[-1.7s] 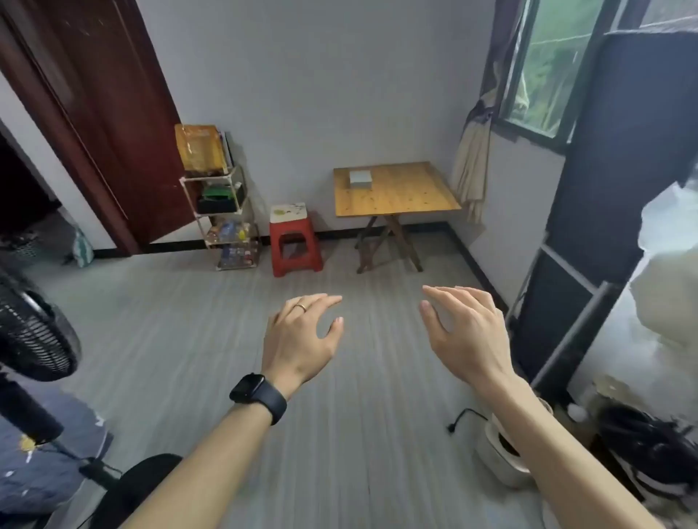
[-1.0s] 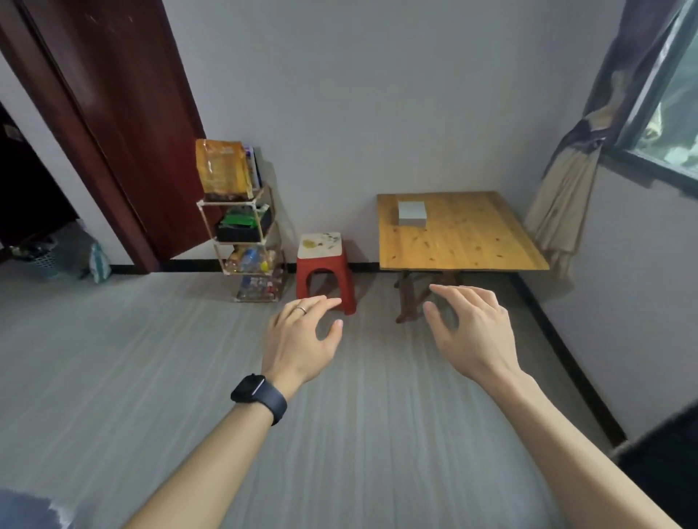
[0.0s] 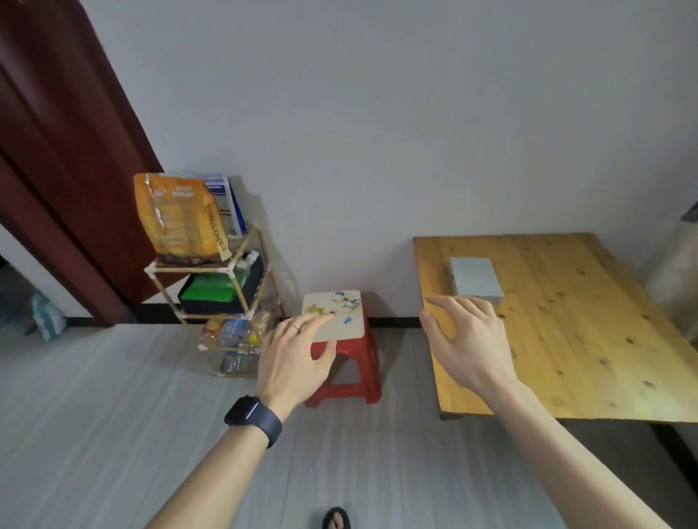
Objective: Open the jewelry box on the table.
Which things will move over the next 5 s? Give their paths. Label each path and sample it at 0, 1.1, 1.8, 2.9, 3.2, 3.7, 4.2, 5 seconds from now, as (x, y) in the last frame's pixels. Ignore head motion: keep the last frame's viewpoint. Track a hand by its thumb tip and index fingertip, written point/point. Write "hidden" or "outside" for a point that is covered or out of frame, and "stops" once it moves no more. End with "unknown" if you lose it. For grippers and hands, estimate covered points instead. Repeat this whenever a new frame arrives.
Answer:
left hand: (329, 341)/(329, 317) (419, 200)/(424, 192) (468, 233)/(479, 235) (449, 271)/(468, 260) (449, 271)/(464, 261) (449, 270)/(464, 260) (449, 263)/(461, 257) (494, 230)/(503, 227)
right hand: (427, 312)/(428, 297) (463, 208)/(469, 211) (478, 246)/(484, 253) (449, 279)/(467, 282) (447, 275)/(466, 283) (454, 281)/(473, 289) (452, 284)/(468, 294) (465, 288)/(486, 293)

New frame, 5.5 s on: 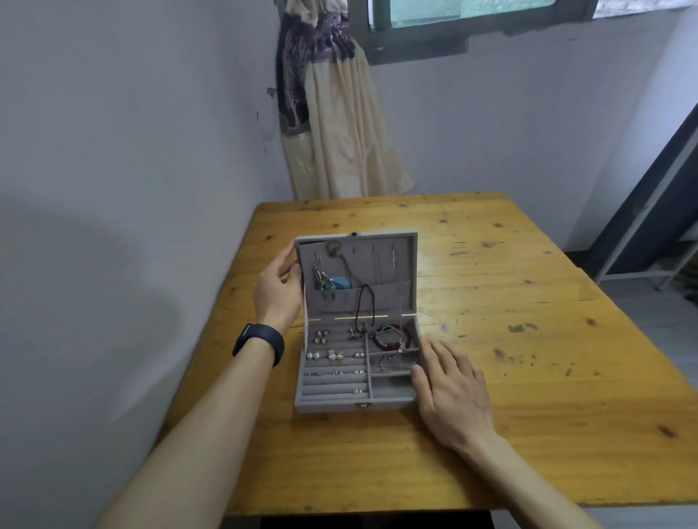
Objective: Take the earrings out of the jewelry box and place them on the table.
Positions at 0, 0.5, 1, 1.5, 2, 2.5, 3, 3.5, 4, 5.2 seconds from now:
blue feather earring: (325, 280) (325, 280) (325, 280) (325, 280) hidden hidden hidden hidden hidden (282, 308)
blue feather earring: (339, 281) (339, 281) (339, 281) (339, 281) hidden hidden hidden hidden hidden (339, 305)
left hand: (295, 264)/(291, 240) (304, 285)/(298, 266) (298, 301)/(301, 290) (299, 307)/(294, 287) (311, 262)/(311, 261) (314, 256)/(313, 264) (312, 250)/(316, 256) (311, 247)/(316, 255) (317, 248)/(311, 255) (270, 277)/(276, 273)
right hand: (418, 367)/(424, 332) (422, 370)/(425, 331) (418, 369)/(422, 332) (362, 314)/(368, 293) (325, 261)/(327, 258) (324, 259)/(325, 263) (325, 253)/(324, 256) (323, 259)/(325, 261) (328, 253)/(325, 258) (349, 272)/(334, 271)

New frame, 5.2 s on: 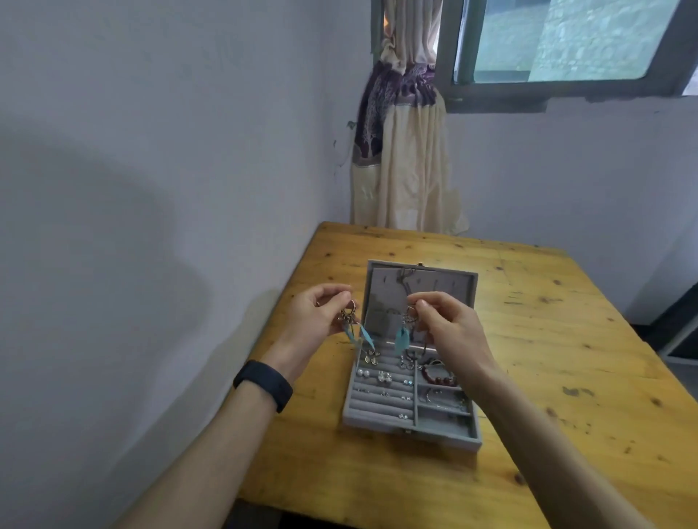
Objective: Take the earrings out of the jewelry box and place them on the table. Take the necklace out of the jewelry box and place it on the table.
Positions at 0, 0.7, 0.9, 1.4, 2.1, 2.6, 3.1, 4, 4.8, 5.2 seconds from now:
blue feather earring: (352, 324) (246, 438) (243, 463) (261, 467) (260, 466) (269, 451) (268, 451) (263, 439) (285, 443) (285, 443)
blue feather earring: (405, 332) (299, 434) (278, 449) (284, 447) (290, 465) (297, 447) (285, 450) (281, 439) (294, 442) (294, 442)
left hand: (346, 294)/(352, 291) (270, 386)/(270, 382) (265, 409)/(262, 404) (277, 424)/(274, 419) (289, 414)/(283, 415) (281, 399)/(283, 393) (265, 418)/(268, 408) (261, 406)/(260, 402) (362, 310)/(363, 291) (388, 283)/(375, 243)
right hand: (421, 303)/(407, 300) (315, 403)/(317, 404) (297, 408)/(304, 413) (307, 424)/(309, 436) (310, 416)/(306, 433) (301, 393)/(306, 409) (288, 423)/(296, 409) (286, 415)/(295, 402) (407, 330)/(407, 316) (408, 293)/(415, 292)

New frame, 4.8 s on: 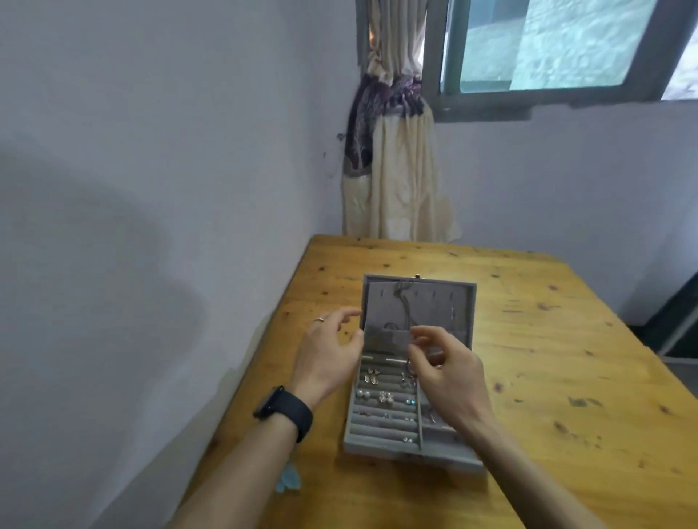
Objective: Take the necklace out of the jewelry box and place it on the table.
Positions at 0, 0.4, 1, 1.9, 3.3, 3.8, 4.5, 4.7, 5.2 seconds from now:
cord necklace with white pendant: (405, 303) (405, 294) (403, 288) (451, 253) (587, 442) (602, 439) (611, 450) (609, 443) (609, 443)
left hand: (361, 326)/(361, 306) (386, 295)/(371, 255) (384, 294)/(376, 274) (417, 227)/(409, 194) (517, 341)/(517, 341) (553, 351)/(557, 356) (559, 363)/(566, 349) (556, 378)/(567, 352) (447, 394)/(456, 364)
right hand: (409, 346)/(408, 330) (407, 305)/(414, 304) (406, 282)/(412, 290) (450, 183)/(452, 194) outside outside outside outside/(683, 528) (526, 425)/(526, 402)

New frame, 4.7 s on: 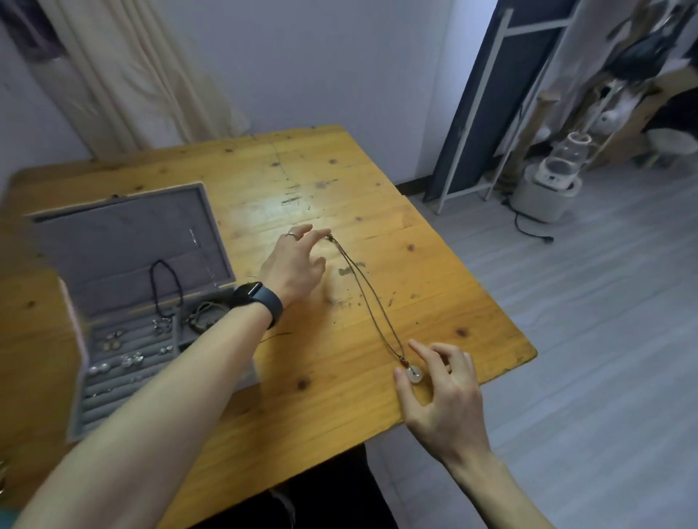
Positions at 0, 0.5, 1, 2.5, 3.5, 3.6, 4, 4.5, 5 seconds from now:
thin silver chain necklace: hidden hidden hidden (145, 205) (255, 253) (289, 270) (385, 297) (395, 307) (399, 313)
left hand: (321, 257)/(328, 228) (178, 334)/(181, 294) (72, 230)/(50, 184) (89, 199)/(99, 169) (182, 170)/(194, 182) (231, 201)/(240, 210) (350, 231)/(349, 229) (373, 244)/(378, 242) (375, 247)/(377, 248)
right hand: (400, 373)/(409, 345) (257, 332)/(252, 308) (151, 235)/(159, 223) (81, 151)/(83, 139) (272, 313)/(257, 342) (318, 337)/(304, 365) (422, 352)/(414, 367) (421, 351)/(424, 351) (430, 361)/(432, 363)

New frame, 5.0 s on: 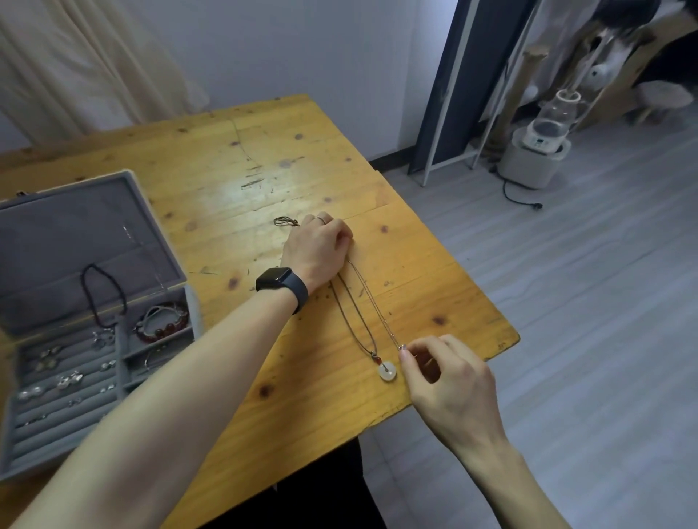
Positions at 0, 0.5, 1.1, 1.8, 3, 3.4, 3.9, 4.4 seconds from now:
gray jewelry box: (87, 311) (87, 311) (87, 311) (80, 317) (80, 323) (83, 324) (90, 320) (89, 321)
thin silver chain necklace: (374, 302) (359, 268) stops
thin silver chain necklace: (131, 237) (131, 237) hidden hidden (134, 227) (131, 252) (134, 240) (92, 267)
left hand: (344, 232)/(347, 232) (310, 233)/(315, 219) (13, 212)/outside (21, 215)/(14, 180) (16, 203)/(15, 176) (14, 204)/(17, 181) (20, 214)/(16, 180) (11, 201)/(11, 164)
right hand: (404, 356)/(406, 359) (380, 321)/(381, 306) (107, 246)/(118, 222) (95, 206)/(110, 219) (98, 194)/(104, 204) (101, 216)/(99, 229) (93, 190)/(91, 197) (27, 183)/(25, 196)

